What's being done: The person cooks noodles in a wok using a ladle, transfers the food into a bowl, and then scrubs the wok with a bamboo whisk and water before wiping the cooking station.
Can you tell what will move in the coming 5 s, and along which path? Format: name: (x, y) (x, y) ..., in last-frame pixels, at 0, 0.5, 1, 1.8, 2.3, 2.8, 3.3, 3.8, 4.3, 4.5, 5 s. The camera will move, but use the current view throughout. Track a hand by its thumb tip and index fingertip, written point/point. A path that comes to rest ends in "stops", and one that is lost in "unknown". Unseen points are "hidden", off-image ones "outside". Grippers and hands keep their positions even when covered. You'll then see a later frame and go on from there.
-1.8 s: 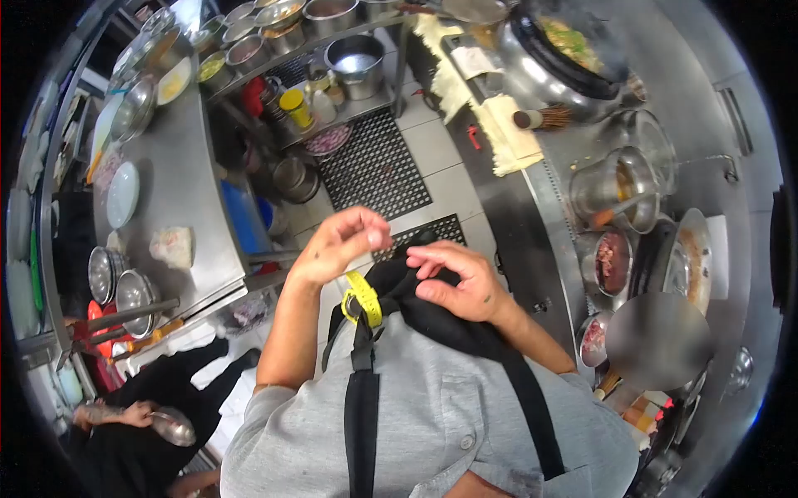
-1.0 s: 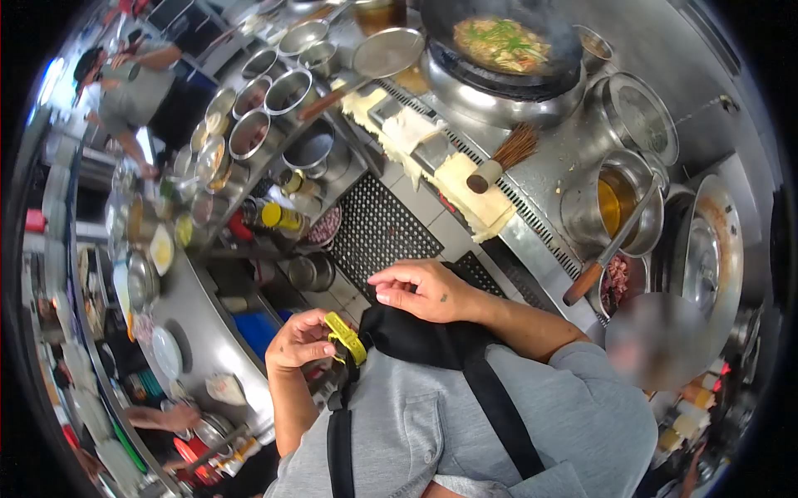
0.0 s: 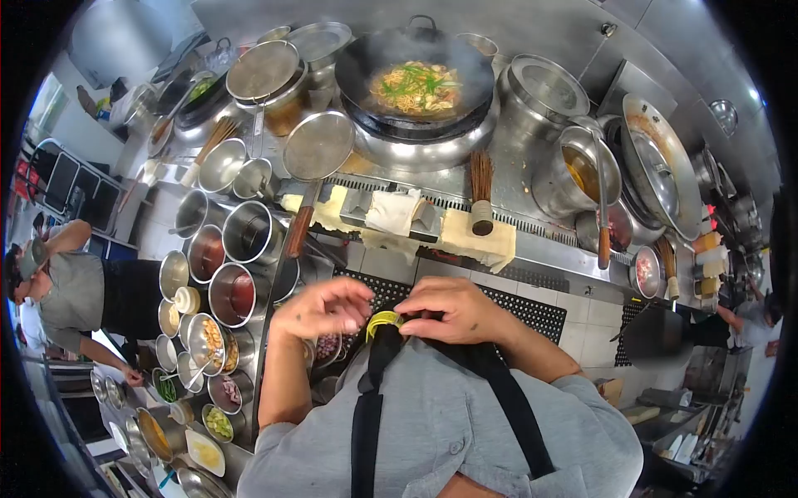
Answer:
white folded cloth: hidden hidden hidden hidden (442, 316) (496, 265) (436, 217) (398, 175) (398, 129) stops
long metal ladle with wooden handle: (601, 187) (601, 187) (601, 187) (601, 187) (601, 187) (601, 187) (601, 187) (600, 169) (486, 106) (483, 96) (464, 85)
left hand: (357, 324)/(368, 297) (414, 244)/(415, 223) (290, 366)/(288, 371) unknown
right hand: (409, 331)/(403, 313) (476, 315)/(474, 306) (473, 333)/(466, 332) (451, 351)/(445, 348) (467, 320)/(438, 298) (514, 263)/(506, 235) (467, 199)/(467, 181) (598, 225)/(610, 203) (491, 158)/(503, 139) (479, 132)/(490, 116) (463, 110)/(474, 95)

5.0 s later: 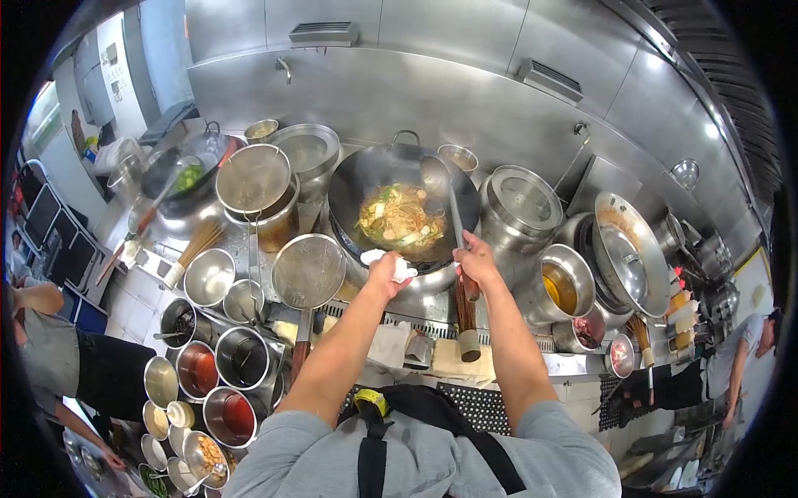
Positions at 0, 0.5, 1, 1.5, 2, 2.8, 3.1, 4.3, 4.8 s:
white folded cloth: (390, 265) (388, 264) (388, 287) (393, 294) (399, 313) (397, 264) stops
long metal ladle with wooden handle: (455, 222) (452, 245) (446, 258) (463, 290) (460, 257) (444, 242) (450, 224) (463, 281) (456, 267)
black wok with noodles: (403, 205) (406, 207) (401, 215) (399, 221) (399, 232) (402, 203) (401, 205) (402, 214) (410, 213)
left hand: (399, 253)/(400, 253) (395, 251)/(398, 254) (398, 277)/(400, 277) (405, 275)/(407, 276) (407, 305)/(411, 302) (404, 253)/(406, 253) (407, 253)/(410, 255) (409, 255)/(413, 258) (402, 259)/(408, 261)
right hand: (456, 251)/(465, 232) (483, 315)/(480, 285) (480, 314)/(472, 284) (523, 359)/(511, 324) (498, 320)/(493, 286) (442, 288)/(456, 264) (443, 267)/(458, 246) (532, 343)/(515, 309) (505, 318)/(490, 288)

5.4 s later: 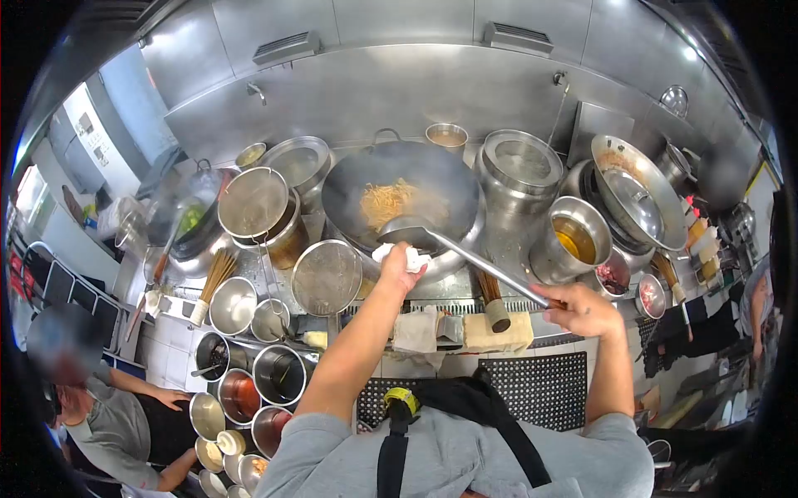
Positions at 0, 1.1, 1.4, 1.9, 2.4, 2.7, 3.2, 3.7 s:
white folded cloth: (403, 258) (397, 329) (423, 319) (417, 326) stops
long metal ladle with wooden handle: (471, 258) (482, 191) (453, 225) (448, 194) (468, 221) (483, 224) (575, 238) (589, 244)
left hand: (407, 243)/(410, 243) (415, 341)/(400, 327) (422, 338)/(408, 312) (370, 329)/(370, 322) (401, 359)/(392, 356) (419, 357)/(411, 357) (405, 379)/(404, 384) (438, 449)/(439, 451)
right hand: (549, 319)/(535, 288) (511, 246)/(510, 221) (475, 275)/(480, 251) (466, 234)/(470, 213) (526, 281)/(514, 251) (525, 306)/(523, 278) (571, 278)/(578, 256) (601, 305)/(602, 288)

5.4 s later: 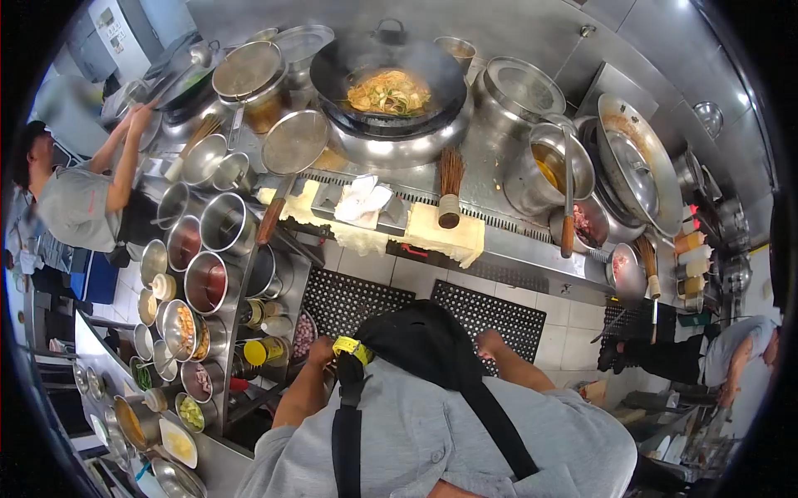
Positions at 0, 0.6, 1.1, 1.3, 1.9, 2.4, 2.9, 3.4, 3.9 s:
left hand: (339, 345)/(333, 350) (341, 359)/(341, 361) (389, 378)/(385, 377) (391, 384)/(387, 385) (315, 416)/(288, 420) (301, 459)/(273, 473) (299, 469)/(274, 479) (298, 473)/(278, 484) (298, 473)/(280, 485)
right hand: (475, 345)/(475, 347) (436, 306)/(436, 303) (485, 306)/(482, 306) (494, 320)/(491, 318) (498, 323)/(493, 321) (485, 328)/(482, 325) stops

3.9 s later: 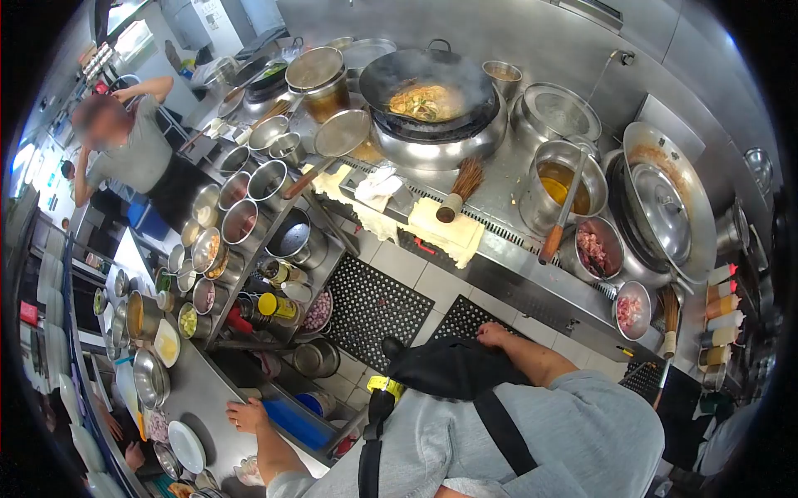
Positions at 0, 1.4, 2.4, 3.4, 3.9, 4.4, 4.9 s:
left hand: (249, 403)/(228, 404) (249, 403)/(227, 404) (250, 397)/(229, 402) (250, 399)/(227, 404) (249, 458)/(235, 466) (259, 458)/(246, 467) (258, 458)/(245, 466)
right hand: (478, 339)/(477, 335) (479, 339)/(476, 336) (477, 338)/(477, 336) (475, 321)/(476, 320) (462, 311)/(464, 310) (471, 307)/(472, 305) (462, 322)/(468, 323)

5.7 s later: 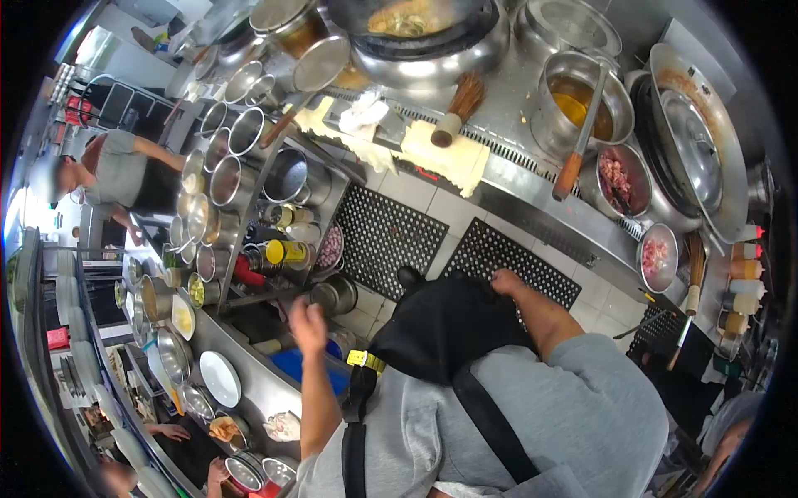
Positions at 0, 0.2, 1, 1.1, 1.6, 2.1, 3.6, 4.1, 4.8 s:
fried chicken leg: (224, 430) (224, 430) (224, 430) (224, 430) (241, 422) (225, 427) (172, 82) (181, 69) (167, 323)
mesh strainer with wire handle: (277, 11) (277, 11) (277, 11) (277, 11) (277, 11) (277, 11) (254, 5) outside (225, 36)
left hand: (313, 308)/(302, 299) (407, 312)/(408, 300) (223, 403)/(224, 403) (221, 425)/(222, 426) (207, 432)/(216, 436) (206, 438)/(205, 439) (149, 75)/(148, 70) (161, 63)/(159, 59) (146, 328)/(137, 326)
right hand: (492, 284)/(492, 284) (488, 272)/(490, 273) (413, 228)/(415, 231) (375, 230)/(376, 232) (354, 229)/(356, 232) (342, 221)/(347, 223) (249, 43)/(248, 48) (261, 41)/(266, 40) (262, 76)/(264, 84)

